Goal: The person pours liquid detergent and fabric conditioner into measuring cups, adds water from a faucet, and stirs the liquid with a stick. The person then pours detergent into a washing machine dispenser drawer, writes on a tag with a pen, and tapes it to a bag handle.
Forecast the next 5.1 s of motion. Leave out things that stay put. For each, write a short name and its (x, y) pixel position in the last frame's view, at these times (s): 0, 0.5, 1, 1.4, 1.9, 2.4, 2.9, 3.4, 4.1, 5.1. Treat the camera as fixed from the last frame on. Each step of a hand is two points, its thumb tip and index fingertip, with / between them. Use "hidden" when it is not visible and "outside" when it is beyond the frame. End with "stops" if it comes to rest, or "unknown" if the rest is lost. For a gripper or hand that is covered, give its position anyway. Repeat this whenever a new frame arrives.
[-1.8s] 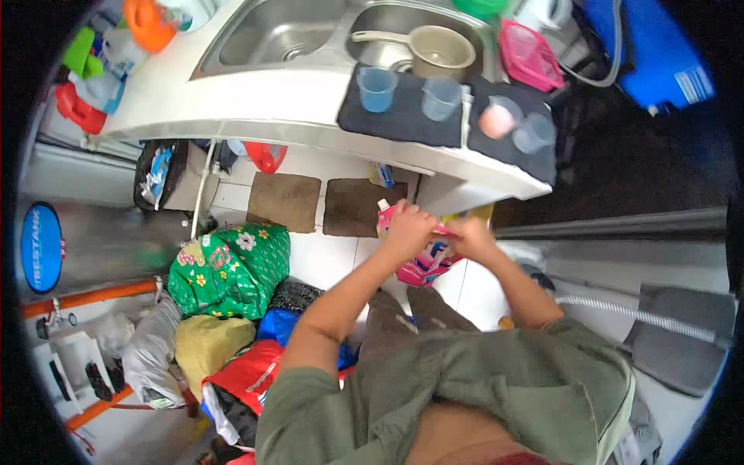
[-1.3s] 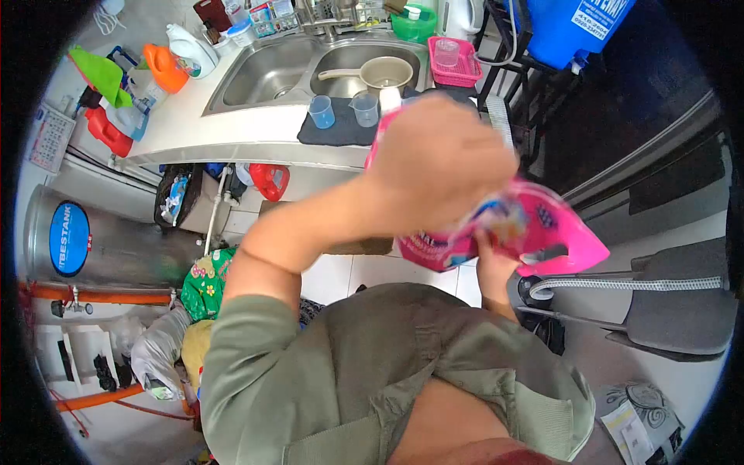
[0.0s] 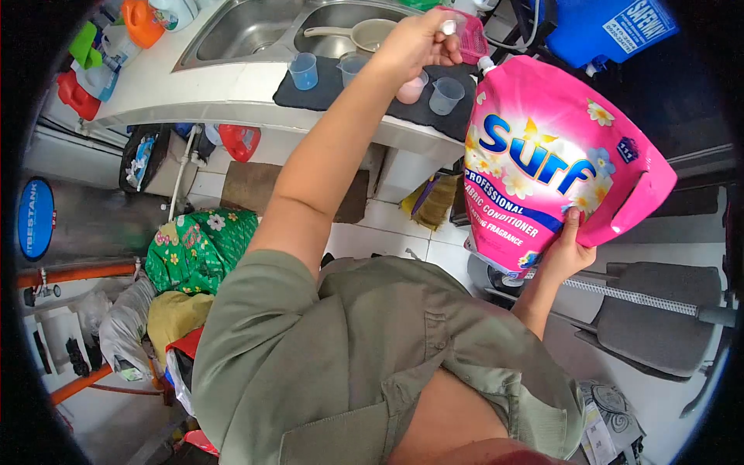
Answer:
pink Surf fabric conditioner pouch: (546, 169) (535, 173) (526, 174) (523, 174) (523, 174) (521, 176) (524, 177) (535, 171) (543, 173) (541, 170)
small white screw cap: (448, 27) (467, 159) (469, 170) (472, 177) (474, 179) (471, 179) (468, 175) (460, 158) (465, 76) (438, 84)
left hand: (466, 25)/(463, 50) (468, 151)/(486, 150) (469, 164)/(487, 160) (469, 168)/(487, 167) (469, 172)/(488, 171) (470, 172)/(487, 171) (469, 167)/(485, 165) (455, 152)/(470, 159) (468, 63)/(475, 76) (446, 82)/(435, 93)
right hand: (574, 209)/(578, 208) (565, 201)/(569, 200) (565, 190)/(571, 188) (565, 185)/(572, 184) (565, 184)/(573, 181) (565, 185)/(571, 186) (564, 190)/(570, 189) (561, 205)/(565, 202) stops

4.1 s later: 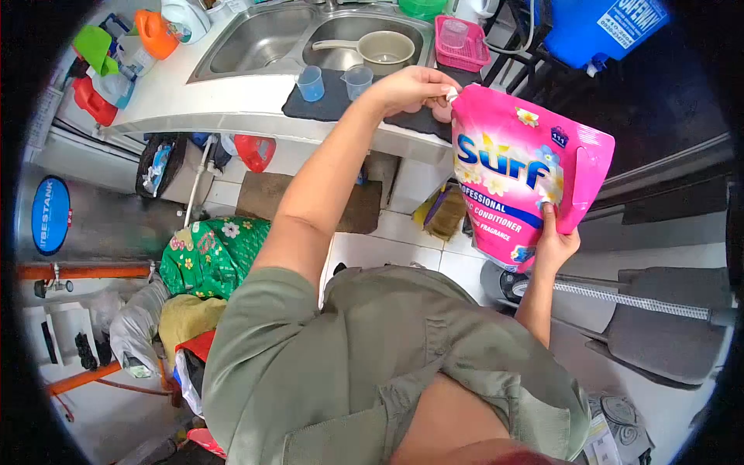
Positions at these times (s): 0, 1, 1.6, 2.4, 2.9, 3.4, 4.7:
pink Surf fabric conditioner pouch: (520, 174) (513, 173) (446, 214) (369, 183) (368, 191) stops
small white screw cap: (451, 94) (428, 102) (387, 178) hidden hidden hidden hidden
clear measuring cup for pink conditioner: (443, 110) (443, 110) (443, 110) (443, 110) (443, 110) (449, 91) outside
left hand: (453, 82)/(461, 93) (434, 101)/(426, 111) (429, 214)/(431, 210) (272, 292)/(266, 283) (260, 178)/(259, 172) outside outside
right hand: (549, 203)/(552, 203) (546, 200)/(551, 200) (472, 237)/(490, 198) (371, 180)/(374, 180) (428, 174)/(434, 173) (438, 96)/(458, 81) outside

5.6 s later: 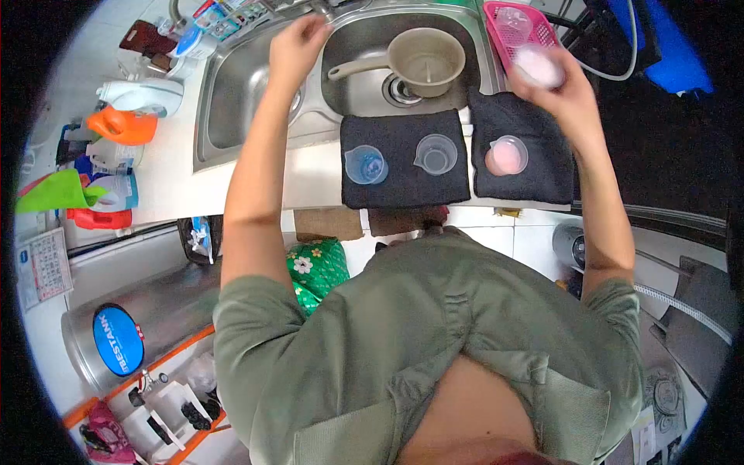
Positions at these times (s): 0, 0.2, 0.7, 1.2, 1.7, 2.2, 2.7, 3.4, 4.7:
clear measuring cup for pink conditioner: (537, 66) (564, 143) (559, 157) (525, 149) (469, 138) stops
blue-tinted measuring cup: (366, 165) (366, 165) (366, 165) (366, 165) (366, 165) (366, 165) (205, 164) (161, 153) (161, 160)
white Ariel detergent bottle: (144, 96) (144, 96) (144, 96) (144, 96) (139, 98) (141, 101) (151, 92) (154, 125) (134, 138)
left hand: (328, 29)/(320, 21) (285, 107)/(279, 100) (232, 188)/(225, 181) (158, 185)/(148, 184) (214, 189)/(221, 144) (358, 187)/(362, 120) (203, 178)/(199, 153) (167, 161)/(154, 148) (165, 164)/(153, 153)
right hand: (522, 85)/(536, 53) (552, 164)/(564, 135) (539, 173)/(564, 145) (149, 130)/(147, 106) (117, 94)/(122, 80) (124, 110)/(132, 91) (110, 88)/(121, 73) (130, 151)/(132, 138) (125, 160)/(124, 149)

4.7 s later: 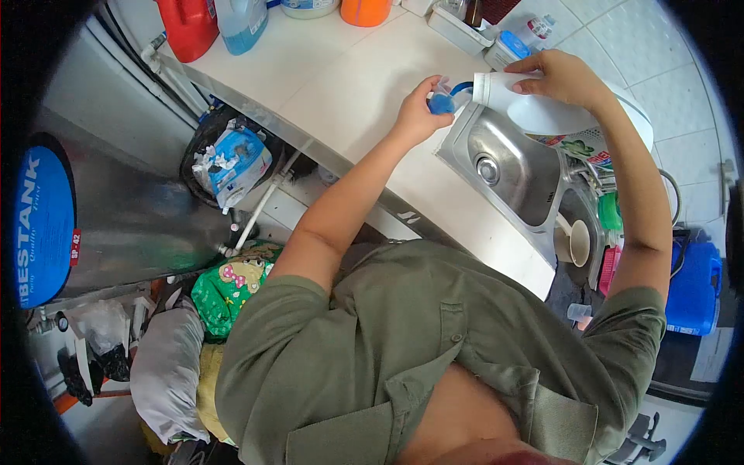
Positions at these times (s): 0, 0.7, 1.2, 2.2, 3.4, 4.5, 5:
blue-tinted measuring cup: (441, 99) (442, 94) (444, 90) outside (582, 114) (560, 164) (554, 188)
white Ariel detergent bottle: (558, 116) (558, 115) (556, 112) (501, 31) outside stops
thin stirring stick: (580, 246) (580, 246) (580, 246) (580, 246) (580, 246) (576, 244) (615, 222)
left hand: (452, 117)/(442, 80) (450, 115)/(443, 75) (453, 109)/(445, 72) outside (580, 131)/(584, 107) (558, 180)/(565, 155) (550, 203)/(559, 179)
right hand: (522, 90)/(513, 68) (523, 86)/(514, 66) (523, 83)/(514, 65) outside (586, 152)/(587, 149) (578, 253)/(576, 252) (624, 239)/(624, 238)

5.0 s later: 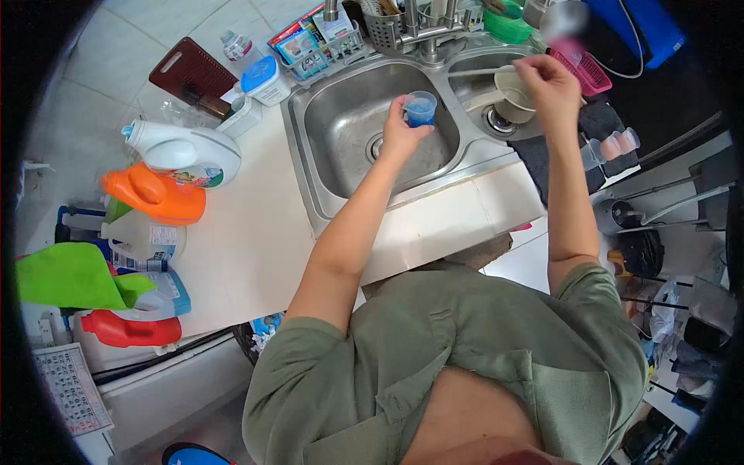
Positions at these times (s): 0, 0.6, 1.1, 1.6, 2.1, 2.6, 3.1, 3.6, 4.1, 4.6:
blue-tinted measuring cup: (420, 109) (420, 114) (415, 113) (412, 112) (404, 110) (397, 106) (406, 92) (442, 86) (625, 246) (655, 369)
thin stirring stick: (482, 72) (427, 100) (420, 95) (405, 102) (403, 100) (417, 91) (461, 62) (535, 96) hidden hidden
left hand: (431, 128)/(412, 99) (433, 137)/(410, 103) (425, 136)/(405, 103) (426, 134)/(404, 101) (420, 130)/(396, 100) (414, 126)/(388, 97) (423, 110)/(397, 83) (462, 108)/(436, 73) (618, 270)/(632, 234) (645, 371)/(661, 364)
right hand: (519, 65)/(518, 64) (416, 82)/(420, 83) (411, 70)/(421, 73) (399, 79)/(406, 81) (398, 75)/(406, 76) (416, 60)/(425, 68) (495, 37)/(491, 48) (540, 85)/(554, 89) (617, 282)/(637, 260) (654, 365)/(662, 369)

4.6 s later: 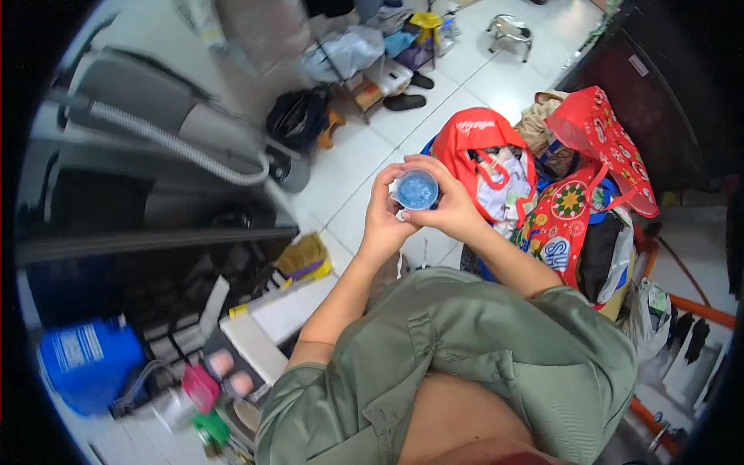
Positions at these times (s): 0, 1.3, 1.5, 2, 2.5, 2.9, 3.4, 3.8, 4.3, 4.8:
blue-tinted measuring cup: (415, 191) outside outside outside outside outside outside stops
washing machine dispenser drawer: hidden (617, 10) (617, 10) (617, 10) (617, 11) (614, 9) outside stops
left hand: (427, 218)/(401, 171) outside/(487, 2) outside (608, 4)/(611, 9) (615, 5)/(619, 11) (612, 4)/(613, 5) outside outside outside outside
right hand: (408, 217)/(409, 169) outside outside outside outside outside outside outside/(617, 2) stops

